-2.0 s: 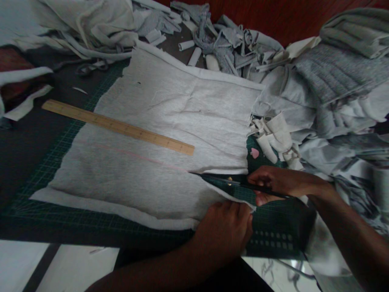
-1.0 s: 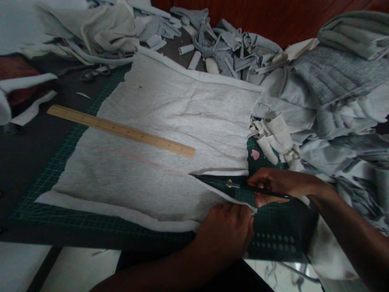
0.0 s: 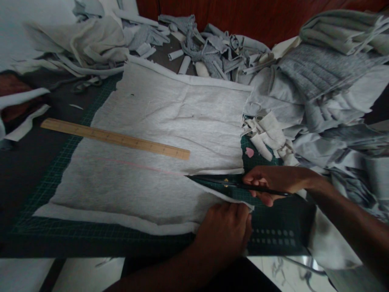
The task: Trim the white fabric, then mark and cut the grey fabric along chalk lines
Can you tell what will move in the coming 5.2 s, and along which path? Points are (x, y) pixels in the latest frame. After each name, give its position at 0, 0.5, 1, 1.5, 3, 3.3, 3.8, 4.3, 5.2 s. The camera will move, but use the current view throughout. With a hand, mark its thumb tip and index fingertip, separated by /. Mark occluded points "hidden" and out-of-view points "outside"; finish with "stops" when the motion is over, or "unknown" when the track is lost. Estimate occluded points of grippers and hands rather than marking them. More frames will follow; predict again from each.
black tailor's scissors: (231, 183) (221, 185) (218, 184) (215, 184) (215, 185) (215, 185) (215, 185) (210, 185) (201, 184)
left hand: (245, 219)/(243, 221) (246, 217)/(246, 214) (245, 216)/(247, 206) (245, 217)/(242, 215) (245, 218)/(242, 219) stops
right hand: (254, 201)/(259, 200) (246, 212)/(248, 199) (241, 212)/(244, 200) (234, 206)/(243, 200) (232, 208)/(244, 200) (232, 212)/(244, 199) (234, 210)/(245, 197) (231, 211)/(240, 198) (217, 217)/(231, 196)

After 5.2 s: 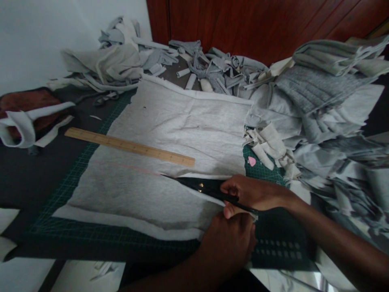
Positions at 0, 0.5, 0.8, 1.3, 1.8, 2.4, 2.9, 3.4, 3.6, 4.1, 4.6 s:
left hand: (249, 229)/(246, 228) (248, 228)/(248, 220) (250, 228)/(248, 218) (251, 229)/(250, 219) (252, 229)/(250, 219) (247, 228)/(249, 221) (247, 228)/(248, 222) (245, 228)/(246, 227) stops
right hand: (222, 224)/(235, 204) (221, 222)/(236, 204) (219, 221)/(236, 215) (219, 221)/(237, 220) (220, 221)/(237, 219) (219, 221)/(237, 218) (219, 219)/(236, 218) (220, 218)/(241, 207) (220, 217)/(241, 208) (223, 212)/(239, 206) (222, 213)/(236, 207)

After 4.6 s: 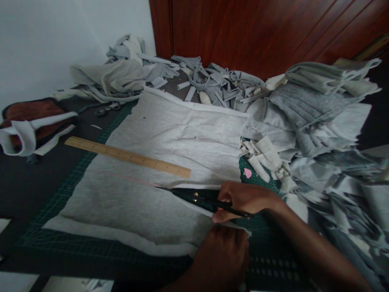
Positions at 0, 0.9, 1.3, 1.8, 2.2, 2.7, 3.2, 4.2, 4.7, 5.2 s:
black tailor's scissors: (201, 200) (200, 200) (201, 200) (200, 201) (201, 201) (188, 197) stops
left hand: (240, 243)/(242, 245) (241, 244)/(243, 246) (243, 245)/(243, 244) (245, 247)/(242, 246) stops
right hand: (216, 229)/(231, 222) (215, 228)/(233, 219) (216, 226)/(234, 220) (213, 228)/(235, 217) (222, 244)/(233, 226) (204, 234)/(218, 223) (194, 230)/(214, 221) (192, 229)/(214, 223) (191, 226)/(211, 224) (192, 230)/(212, 223)

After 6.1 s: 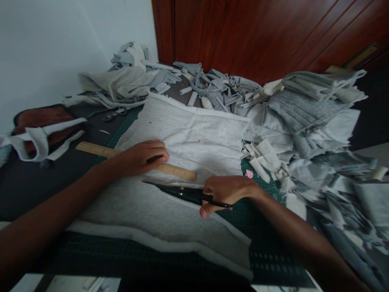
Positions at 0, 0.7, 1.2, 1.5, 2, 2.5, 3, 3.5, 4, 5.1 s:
right hand: (196, 223)/(213, 217) (185, 224)/(207, 214) (190, 218)/(210, 212) (189, 212)/(208, 212) (189, 216)/(209, 212) (192, 217)/(210, 211) (191, 218)/(209, 212) (191, 218)/(209, 211) (191, 218)/(209, 212) (195, 223)/(210, 211)

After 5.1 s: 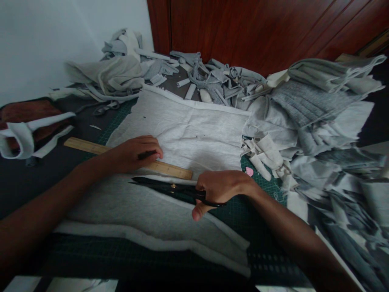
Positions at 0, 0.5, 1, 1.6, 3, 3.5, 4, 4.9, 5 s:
black tailor's scissors: (177, 191) (169, 189) (163, 187) (163, 187) (175, 181) (171, 185) (167, 186) (163, 184) (162, 185)
left hand: (162, 158)/(159, 161) (161, 158)/(159, 161) (154, 166)/(158, 166) (138, 176)/(140, 176) (146, 249)/(142, 223) (185, 253)/(182, 241) (194, 240)/(180, 238) (195, 239)/(183, 238) (195, 238)/(183, 237)
right hand: (190, 224)/(206, 210) (176, 223)/(200, 211) (165, 223)/(190, 210) (162, 220)/(190, 211) (194, 208)/(199, 196) (188, 217)/(196, 202) (189, 210)/(196, 202) (174, 210)/(194, 196) (173, 210)/(195, 197)

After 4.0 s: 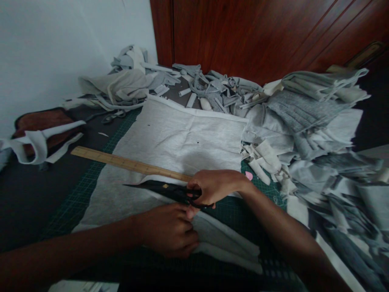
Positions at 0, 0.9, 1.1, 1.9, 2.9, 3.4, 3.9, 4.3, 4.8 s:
black tailor's scissors: (170, 190) (166, 188) (166, 188) (166, 188) (176, 189) (153, 187) (145, 185) (144, 184) (149, 183)
left hand: (196, 243)/(182, 242) (197, 243)/(185, 242) (196, 242)/(185, 241) (197, 241)/(186, 240) (197, 252)/(187, 249) (197, 260)/(186, 256) stops
right hand: (191, 213)/(198, 206) (177, 212)/(196, 199) (176, 211)/(197, 200) (176, 213)/(194, 201) (191, 216)/(205, 204) (163, 217)/(184, 200) (154, 206)/(170, 204) (152, 208)/(169, 204) (162, 205)/(174, 203)

